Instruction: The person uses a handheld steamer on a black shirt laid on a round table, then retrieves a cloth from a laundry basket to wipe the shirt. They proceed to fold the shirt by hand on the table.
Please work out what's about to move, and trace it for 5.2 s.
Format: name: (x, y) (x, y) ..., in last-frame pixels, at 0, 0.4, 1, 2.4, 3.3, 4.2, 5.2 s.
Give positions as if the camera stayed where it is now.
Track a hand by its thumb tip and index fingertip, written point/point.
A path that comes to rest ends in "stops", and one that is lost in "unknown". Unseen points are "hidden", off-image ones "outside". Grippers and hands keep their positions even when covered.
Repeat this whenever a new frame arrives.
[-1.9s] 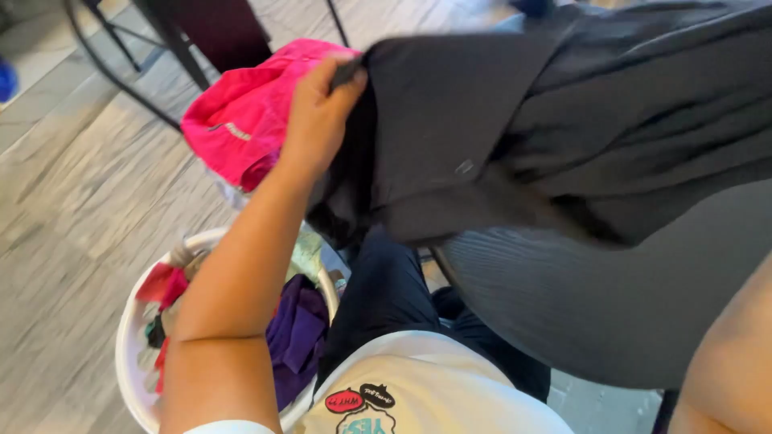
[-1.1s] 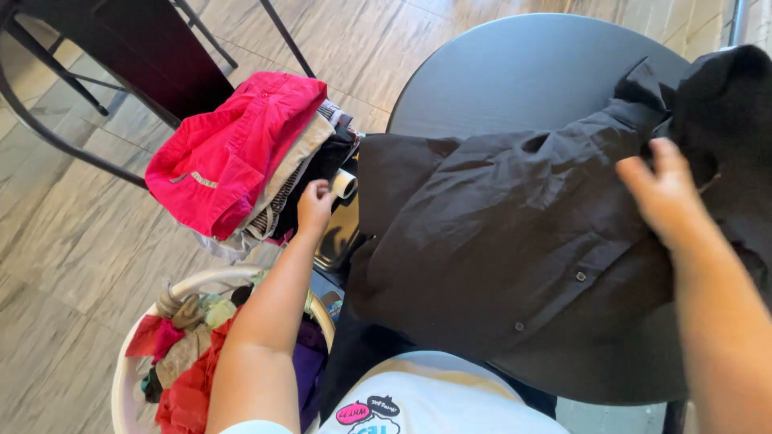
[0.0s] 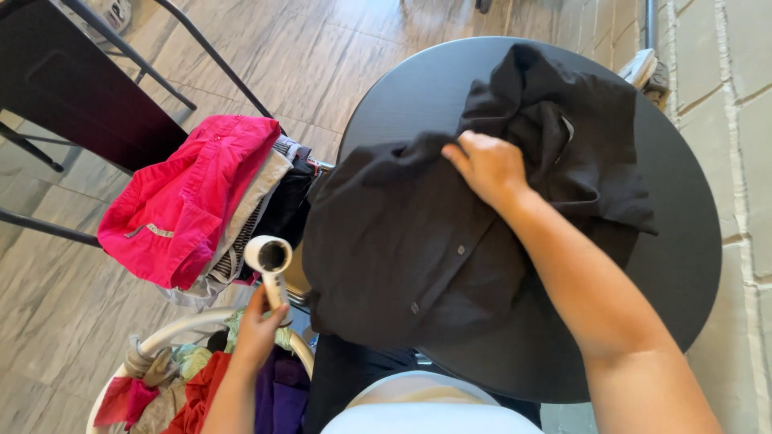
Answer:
black button-up shirt: (470, 211) (479, 197) (497, 210) (496, 178) (484, 170) (474, 182) (472, 174)
white handheld steamer: (270, 263) (322, 219) (720, 181) (678, 198) (699, 178) (705, 176) (688, 179)
left hand: (287, 307)/(275, 281) (337, 278)/(323, 241) (545, 188)/(549, 141) (525, 120)/(517, 81) (516, 143)/(502, 121) (475, 126)/(458, 123) (461, 91)/(449, 79)
right hand: (448, 150)/(469, 152) (535, 149)/(539, 139) (665, 218)/(676, 196) (664, 239)/(712, 219) (696, 210)/(740, 185) (709, 200)/(760, 183) (697, 204)/(741, 181)

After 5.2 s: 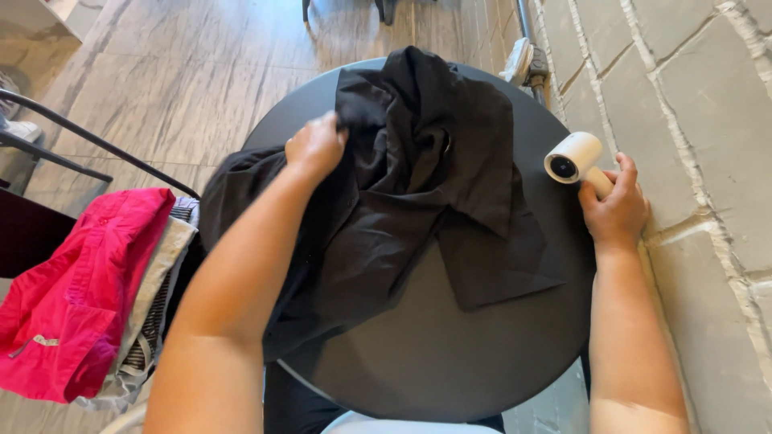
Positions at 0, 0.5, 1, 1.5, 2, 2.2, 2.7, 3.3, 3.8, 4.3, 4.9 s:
black button-up shirt: (380, 199) (417, 222) (417, 217) (407, 211) (381, 170) (399, 175) (378, 145) (377, 162) (378, 161) (369, 154) (365, 140)
white handheld steamer: (577, 162) (585, 156) (589, 154) (616, 148) (638, 148) (642, 150) (641, 149) stops
left hand: (345, 122)/(332, 112) (419, 177)/(404, 148) (351, 98)/(358, 88) (421, 190)/(427, 177) (345, 75)/(301, 26) (433, 171)/(424, 114) (500, 92)/(485, 101) (457, 220)/(455, 216) (468, 247)/(465, 234) (466, 115)/(467, 119) (429, 171)/(395, 159)
right hand: (589, 183)/(620, 154) (595, 180)/(625, 155) (595, 181)/(634, 155) (614, 175)/(656, 162) (633, 173)/(668, 165) stops

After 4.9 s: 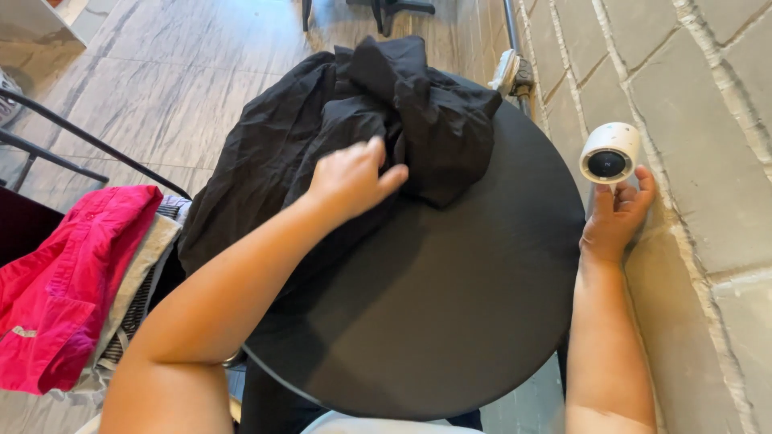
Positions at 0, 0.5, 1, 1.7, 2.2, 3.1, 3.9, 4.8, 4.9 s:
black button-up shirt: (344, 139) (343, 158) (369, 225) (374, 234) (337, 196) (362, 210) (365, 200) (351, 206) (348, 209)
white handheld steamer: (610, 157) (609, 154) (608, 155) (606, 157) (605, 159) (598, 159) (566, 166) (562, 177) (562, 177)
left hand: (405, 170)/(374, 158) (392, 201)/(390, 196) (381, 200)/(375, 196) (407, 234)/(418, 191) (323, 166)/(327, 142) (398, 200)/(396, 165) (353, 145)/(342, 145) (290, 119)/(292, 117) (279, 129)/(269, 114)
right hand: (604, 179)/(639, 169) (601, 178)/(639, 168) (600, 180)/(638, 169) (600, 180)/(637, 171) (599, 181)/(635, 174) (596, 184)/(633, 170) (572, 192)/(597, 167) (467, 231)/(493, 170) (452, 240)/(462, 195)

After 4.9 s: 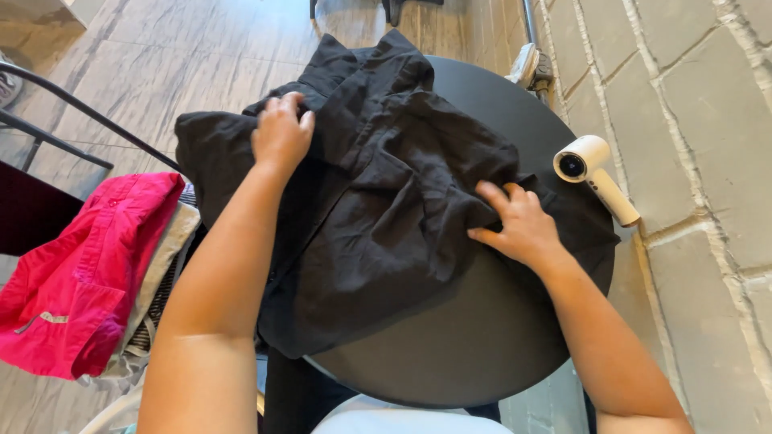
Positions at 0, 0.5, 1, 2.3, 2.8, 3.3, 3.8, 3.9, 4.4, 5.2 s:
black button-up shirt: (374, 199) (367, 183) (393, 157) (395, 174) (398, 206) (368, 222) (278, 264) stops
left hand: (307, 118)/(297, 103) (207, 114)/(209, 119) outside/(29, 40) (394, 293)/(384, 245) (425, 327)/(428, 309) (119, 414)/(125, 398) outside outside outside outside
right hand: (478, 231)/(489, 187) (551, 155)/(557, 140) (675, 47)/(663, 59) (481, 142)/(480, 143) (430, 151)/(435, 120) (330, 233)/(349, 216) (203, 424)/(195, 408) (209, 422)/(202, 407) outside/(178, 412) outside/(201, 422)

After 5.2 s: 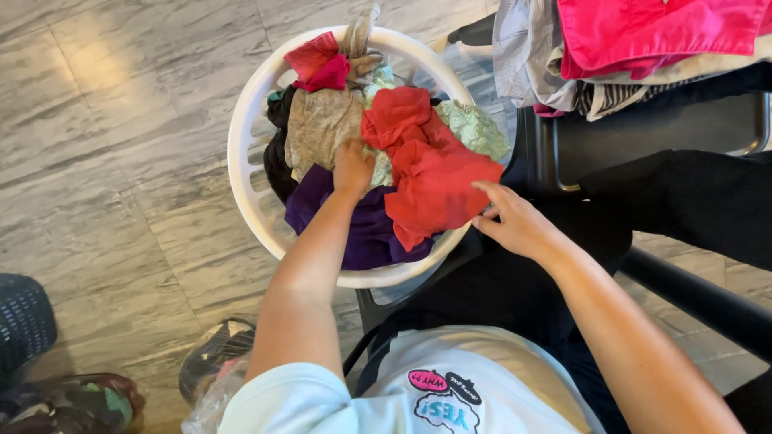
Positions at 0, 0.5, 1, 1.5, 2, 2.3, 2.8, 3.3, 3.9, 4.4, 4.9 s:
black button-up shirt: (706, 205) (706, 205) (706, 205) (706, 205) (706, 205) (706, 205) (706, 205) (706, 205) (706, 205) (706, 205) outside
coral red garment: (428, 169) (428, 169) (428, 169) (428, 169) (438, 180) (418, 184) (484, 230) (484, 230) (484, 230) hidden hidden
light grey cloth: (323, 127) (335, 132) (432, 178) (472, 179) (560, 180) (545, 172) outside hidden outside outside outside
left hand: (371, 157)/(362, 141) (332, 151)/(322, 153) (465, 245)/(456, 235) (472, 213)/(437, 150) (418, 171)/(418, 163) (406, 169)/(395, 132) (688, 268)/outside unknown
right hand: (477, 222)/(471, 186) (484, 219)/(483, 194) (464, 241)/(456, 188) (472, 191)/(472, 172) (546, 189)/(554, 164) (533, 194)/(547, 156) outside outside outside outside outside

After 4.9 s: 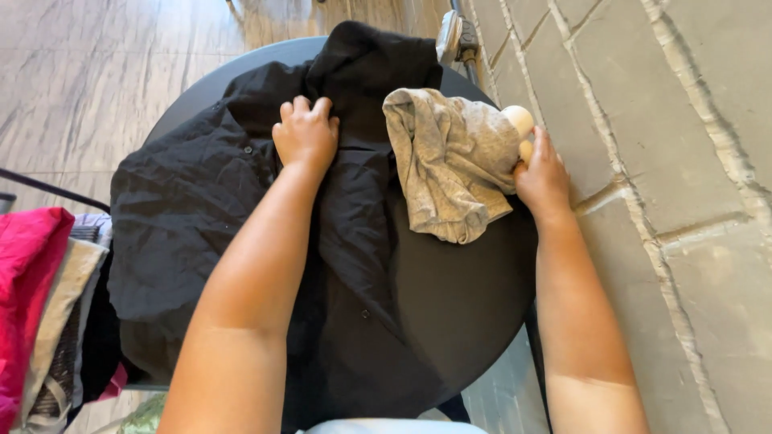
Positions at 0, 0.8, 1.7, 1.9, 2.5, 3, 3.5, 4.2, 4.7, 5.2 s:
black button-up shirt: (314, 211) (310, 218) (303, 221) (310, 218) (307, 219) (309, 217) (305, 215) (322, 225) (333, 233) (350, 254)
white handheld steamer: (519, 125) (466, 151) (495, 135) (514, 133) (507, 135) (509, 129) (525, 118) (526, 129) stops
light grey cloth: (452, 163) (452, 163) (495, 172) (502, 172) (493, 163) stops
left hand: (338, 118)/(326, 103) (318, 118)/(300, 93) (272, 129)/(272, 123) (275, 132)/(275, 125) (273, 122)/(259, 114) (255, 103)/(262, 110) (240, 130)/(230, 115) (217, 139)/(207, 135) (232, 122)/(220, 98) (287, 94)/(321, 118)
right hand: (524, 161)/(536, 124) (485, 183)/(497, 144) (496, 163)/(513, 137) (516, 159)/(535, 135) (512, 166)/(540, 132) (519, 160)/(533, 134) (529, 151)/(545, 125) (372, 180)/(370, 167) (457, 175)/(461, 163) (470, 153)/(491, 138)

